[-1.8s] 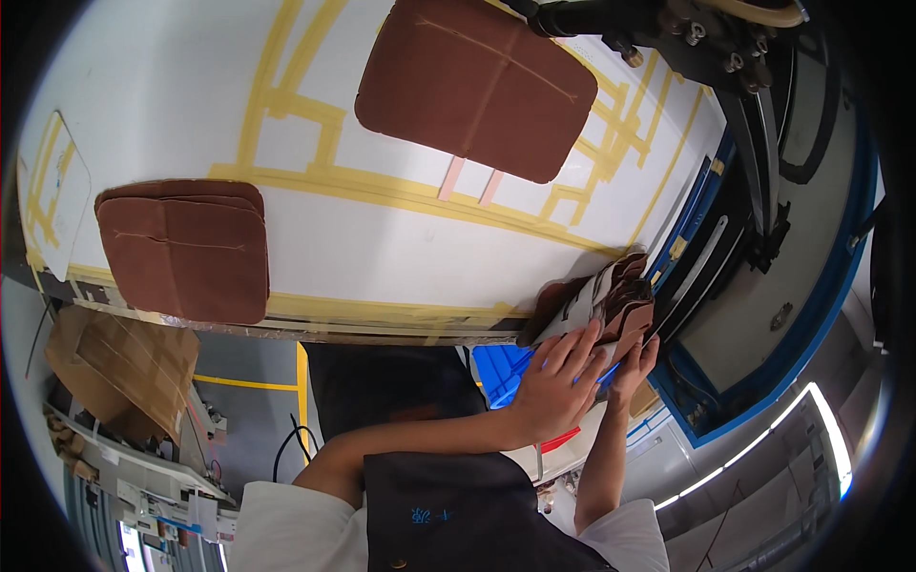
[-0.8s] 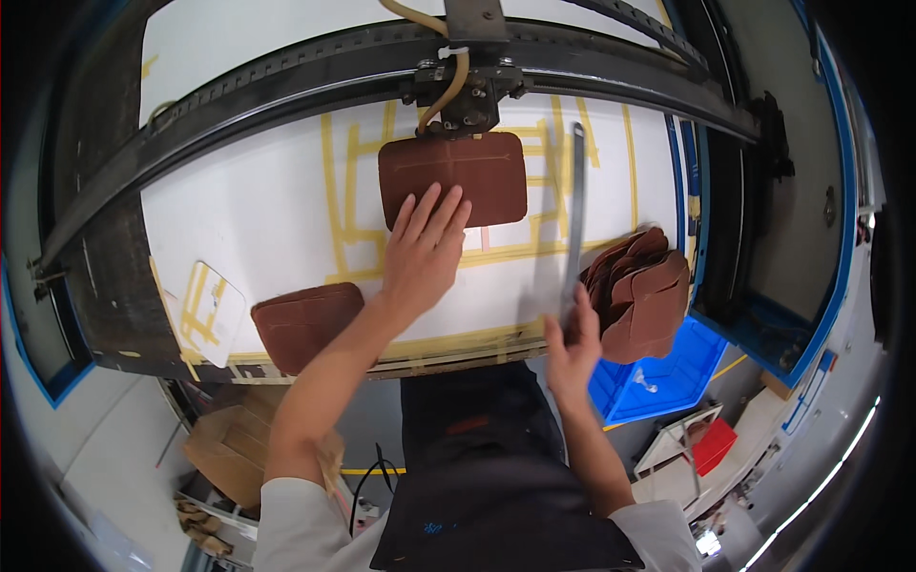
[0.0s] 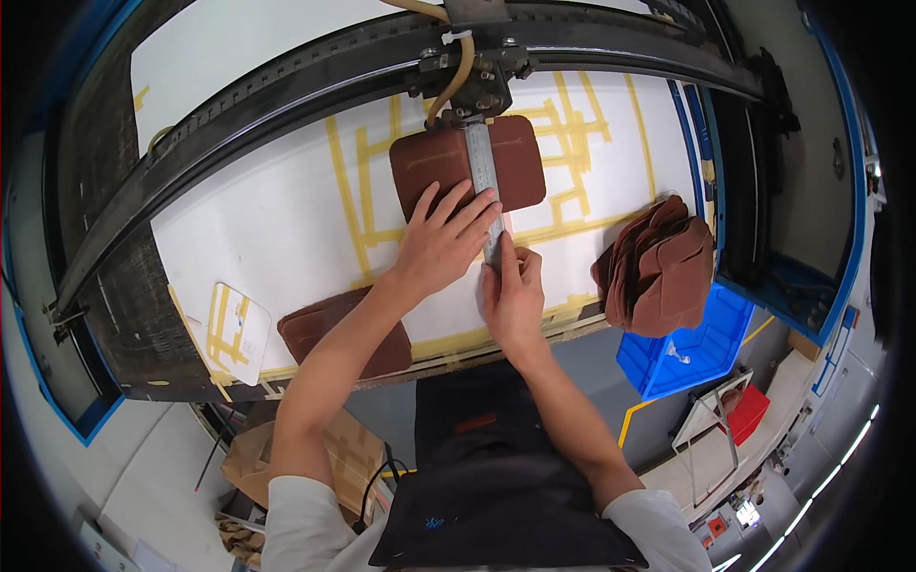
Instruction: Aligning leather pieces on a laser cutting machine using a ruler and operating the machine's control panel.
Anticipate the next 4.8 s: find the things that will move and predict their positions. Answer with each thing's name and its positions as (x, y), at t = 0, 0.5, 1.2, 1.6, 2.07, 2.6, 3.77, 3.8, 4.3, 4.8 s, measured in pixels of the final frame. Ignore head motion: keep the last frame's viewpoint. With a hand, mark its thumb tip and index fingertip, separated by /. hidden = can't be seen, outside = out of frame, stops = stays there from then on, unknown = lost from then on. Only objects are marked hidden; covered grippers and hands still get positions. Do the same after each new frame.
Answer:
left hand: (482, 236)/(493, 209) (480, 236)/(490, 206) (480, 244)/(485, 211) (489, 247)/(487, 207) (492, 247)/(489, 208) (494, 248)/(488, 209) (494, 192)/(491, 157) (494, 193)/(492, 158) (493, 186)/(478, 150) (496, 184)/(470, 141)
right hand: (489, 271)/(507, 233) (494, 272)/(502, 234) (501, 290)/(504, 262) (501, 184)/(498, 147) (511, 164)/(506, 128) (527, 181)/(524, 148) (524, 177)/(523, 144) (523, 171)/(521, 139) (514, 160)/(513, 130) (507, 153)/(503, 117)

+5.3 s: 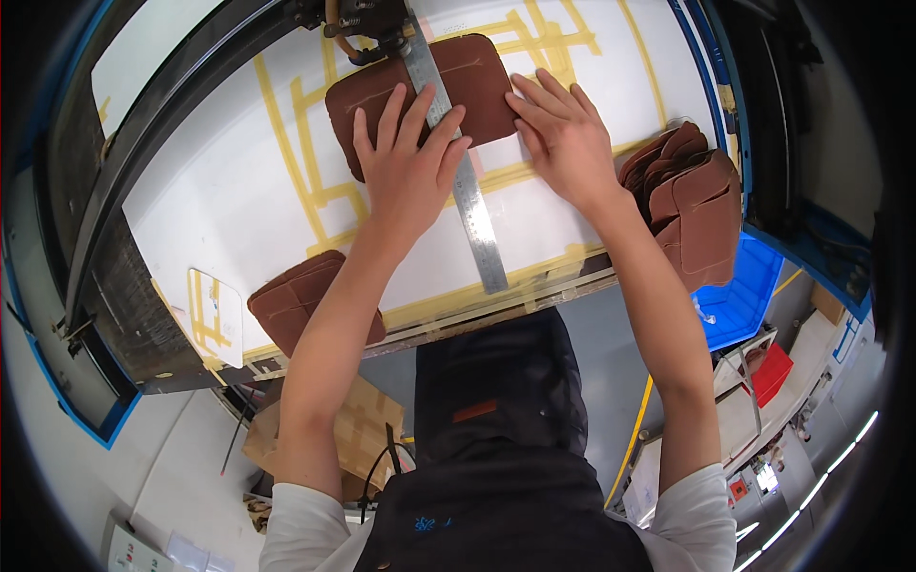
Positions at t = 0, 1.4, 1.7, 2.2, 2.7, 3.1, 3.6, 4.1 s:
left hand: (457, 142)/(452, 110) (480, 207)/(464, 160) (443, 200)/(405, 156) (415, 179)/(368, 136) (411, 169)/(365, 123) (424, 168)/(398, 122) (448, 197)/(440, 154) (470, 212)/(454, 169)
right hand: (525, 120)/(512, 95) (508, 193)/(507, 142) (510, 191)/(510, 143) (475, 179)/(482, 130) (472, 151)/(471, 102) (490, 149)/(486, 102) (496, 146)/(501, 101) (496, 146)/(502, 102)

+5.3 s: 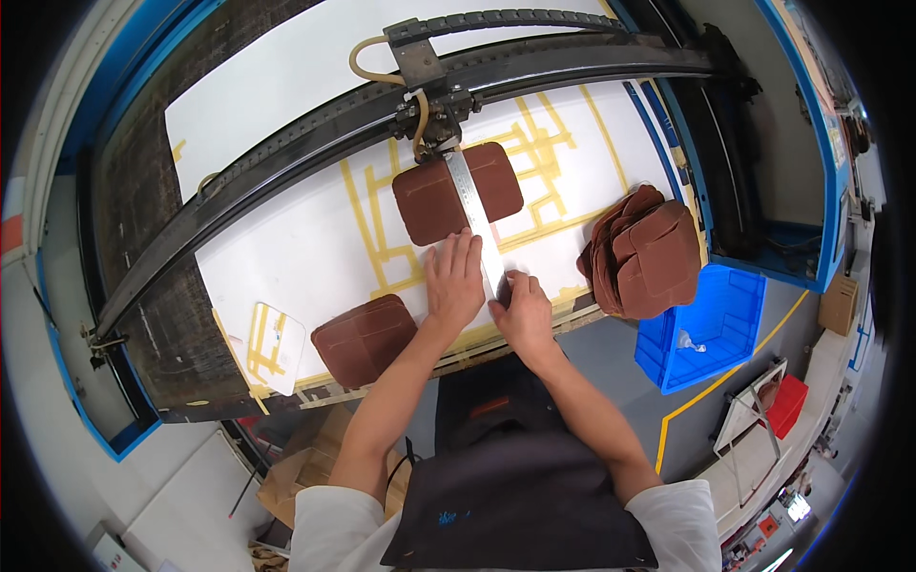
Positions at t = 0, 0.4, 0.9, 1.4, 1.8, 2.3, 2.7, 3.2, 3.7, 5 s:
steel ruler: (479, 229) (478, 223) (539, 205) (549, 219) stops
left hand: (476, 266)/(475, 240) (475, 264)/(475, 238) (477, 267)/(472, 240) (469, 303)/(463, 273) (473, 313)/(463, 286) (498, 311)/(487, 285) (511, 337)/(504, 314) (519, 331)/(515, 308) (521, 332)/(519, 310) (507, 329)/(510, 310)
right hand: (493, 303)/(510, 277) (497, 298)/(510, 284) (543, 283)/(550, 278) (756, 280)/(766, 273) (838, 222)/(837, 217) (854, 265)/(855, 254) (581, 488)/(573, 481) outside (522, 320)/(531, 316) (645, 260)/(650, 254)

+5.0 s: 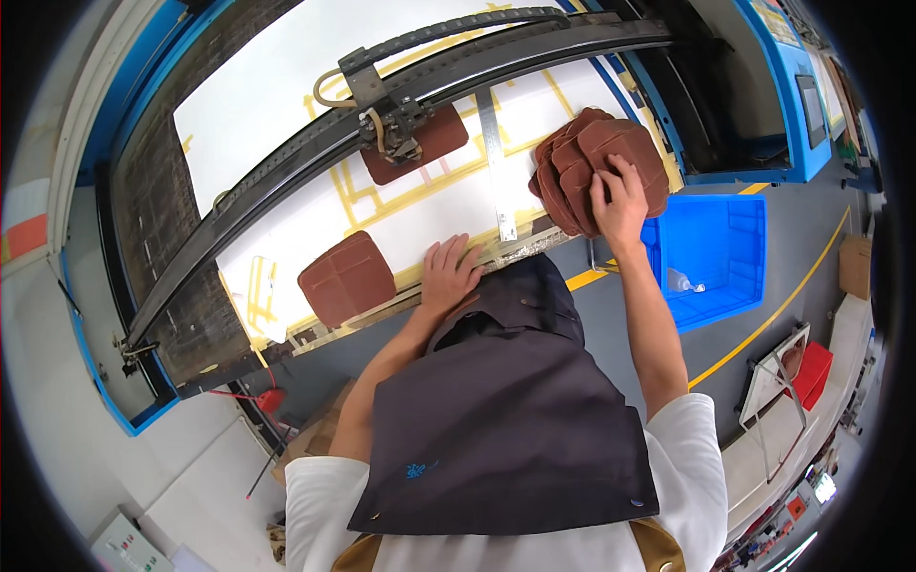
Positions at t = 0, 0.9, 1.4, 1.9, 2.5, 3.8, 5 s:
brown leather piece: (627, 169) (450, 255) (443, 293) (449, 263) (457, 254) (478, 235) (480, 237)
left hand: (478, 266)/(477, 245) (408, 273)/(420, 267) (405, 297)/(411, 290) (411, 273)/(414, 273) (411, 265)/(412, 266) (433, 263)/(426, 246) (378, 145)/(370, 138)
right hand: (599, 177)/(603, 171) (477, 262)/(491, 259) (494, 256)/(474, 278) (485, 253)/(480, 248) (489, 236)/(488, 236) (511, 213)/(516, 214) (512, 219)/(515, 219)

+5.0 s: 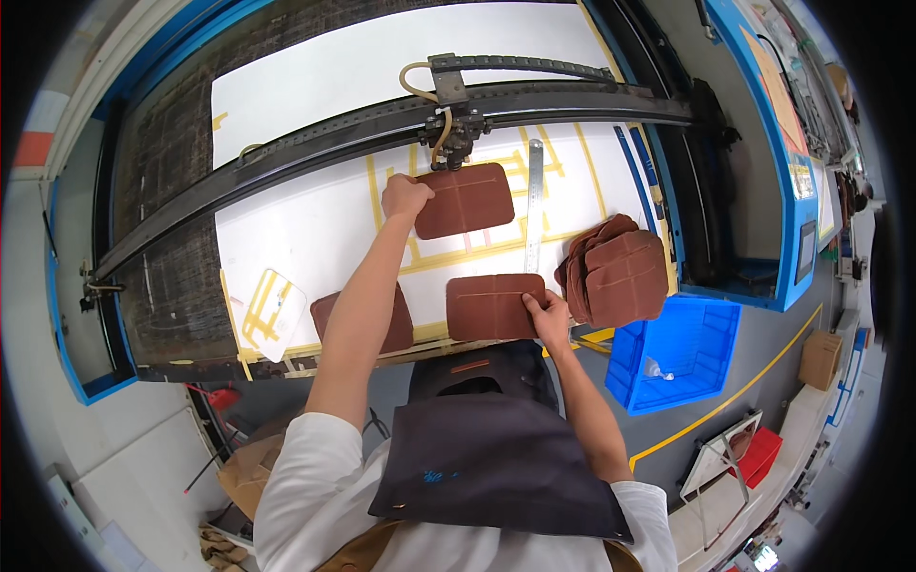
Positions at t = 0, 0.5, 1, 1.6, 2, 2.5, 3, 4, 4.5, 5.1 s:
steel ruler: (534, 217) (534, 217) (534, 217) (534, 217) (534, 217) (534, 217) (530, 224) (477, 233) stops
brown leather piece: (462, 200) (380, 289) (356, 307) stops
brown leather piece: (495, 306) (492, 294) (460, 211) (456, 203) (457, 204) (458, 203) stops
left hand: (418, 193)/(411, 183) (344, 301)/(344, 290) (429, 277)/(411, 249) (459, 233)/(435, 196) (459, 230)/(438, 194) (464, 233)/(440, 196) (484, 231)/(464, 195) (461, 227)/(464, 202) (464, 232)/(463, 207) (463, 238)/(462, 210)
right hand: (527, 295)/(528, 294) (524, 286)/(522, 281) (498, 198)/(493, 198) (495, 191)/(491, 187) (502, 196)/(505, 183) (504, 199)/(510, 184) (529, 257)/(544, 226) (482, 273)/(487, 227) (474, 272)/(480, 227) (502, 214)/(509, 198)

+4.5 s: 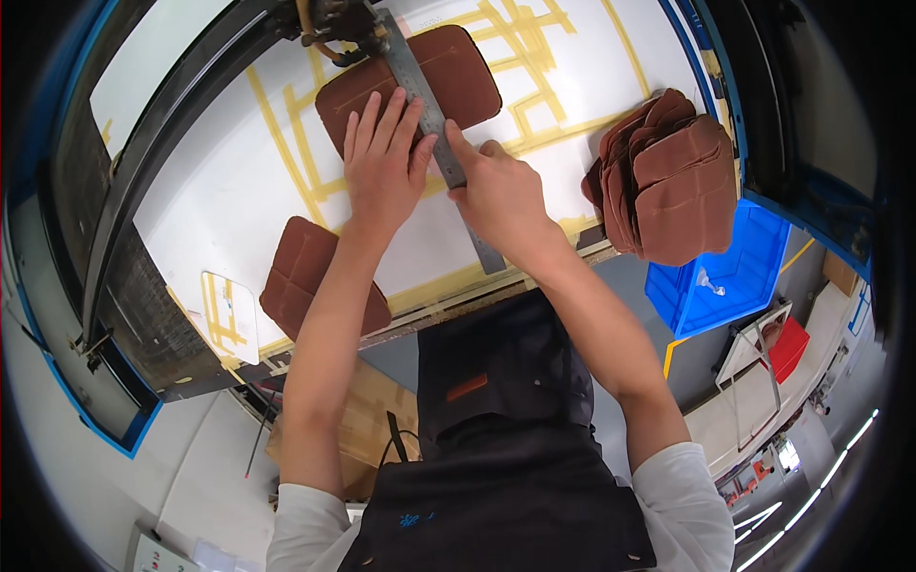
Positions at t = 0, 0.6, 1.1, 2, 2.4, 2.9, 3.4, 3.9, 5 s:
left hand: (430, 138)/(420, 102) (431, 146)/(419, 107) (414, 156)/(407, 110) (444, 154)/(426, 114) (452, 157)/(429, 113) (458, 157)/(413, 94) (466, 149)/(442, 99) (476, 166)/(447, 127) (476, 179)/(436, 141)
right hand: (459, 194)/(453, 126) (485, 100)/(491, 74) (470, 111)/(475, 72) (464, 67)/(471, 35) (477, 76)/(487, 36) (488, 100)/(495, 64) (490, 108)/(505, 90) (498, 107)/(509, 92) (473, 35)/(490, 40)

